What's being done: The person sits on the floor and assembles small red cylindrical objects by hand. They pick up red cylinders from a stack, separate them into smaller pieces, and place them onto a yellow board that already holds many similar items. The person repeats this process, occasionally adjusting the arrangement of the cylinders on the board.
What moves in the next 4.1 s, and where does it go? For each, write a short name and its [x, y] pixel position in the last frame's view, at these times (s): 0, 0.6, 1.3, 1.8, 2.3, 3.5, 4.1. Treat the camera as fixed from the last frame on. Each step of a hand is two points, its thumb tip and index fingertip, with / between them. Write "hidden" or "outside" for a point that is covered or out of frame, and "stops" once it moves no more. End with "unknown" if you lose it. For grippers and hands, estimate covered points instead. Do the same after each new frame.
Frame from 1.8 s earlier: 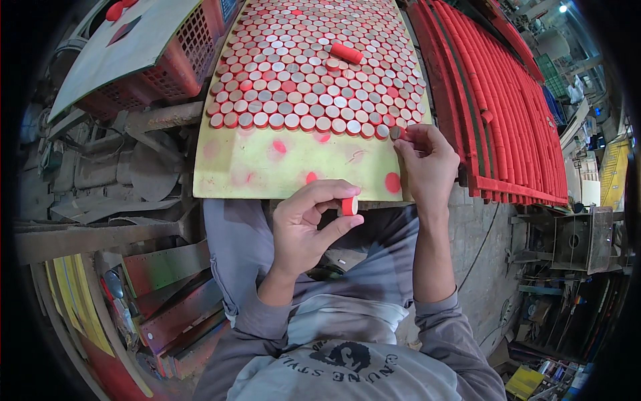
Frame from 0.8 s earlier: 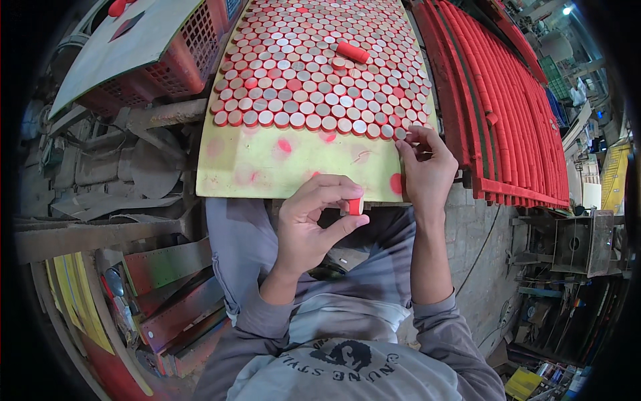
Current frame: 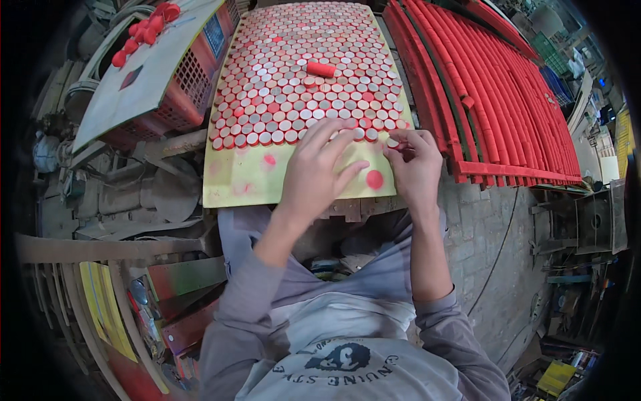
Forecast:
small red disc with pale face: [393, 143] [391, 140] [383, 134] stops
left hand: [359, 166]/[352, 128] [335, 144]/[330, 105] [337, 142]/[323, 102] [288, 149]/[261, 98] [299, 155]/[268, 100] [317, 153]/[300, 92] [341, 155]/[323, 94]
right hand: [387, 151]/[393, 135] [378, 145]/[390, 141] [396, 163]/[406, 167] [321, 269]/[318, 254] [333, 248]/[336, 240] [338, 246]/[332, 228] [337, 243]/[337, 226]

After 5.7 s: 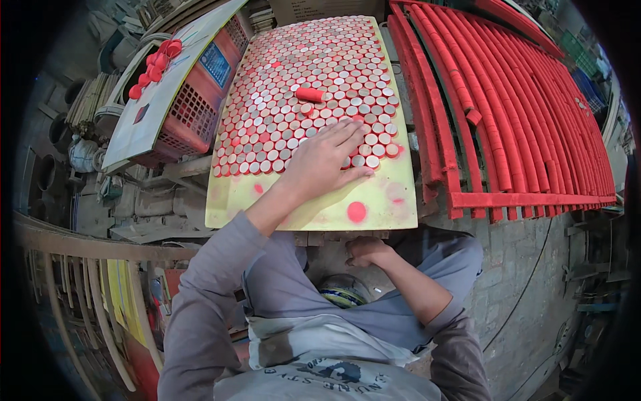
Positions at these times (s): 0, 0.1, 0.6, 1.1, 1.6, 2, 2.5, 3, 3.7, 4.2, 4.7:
left hand: [369, 177]/[363, 130] [371, 177]/[364, 129] [354, 181]/[331, 117] [246, 186]/[200, 155] [276, 174]/[230, 125] [263, 176]/[222, 130] [251, 178]/[211, 132] [248, 179]/[210, 137] [228, 174]/[206, 153] [231, 176]/[205, 153] [303, 104]/[311, 87]

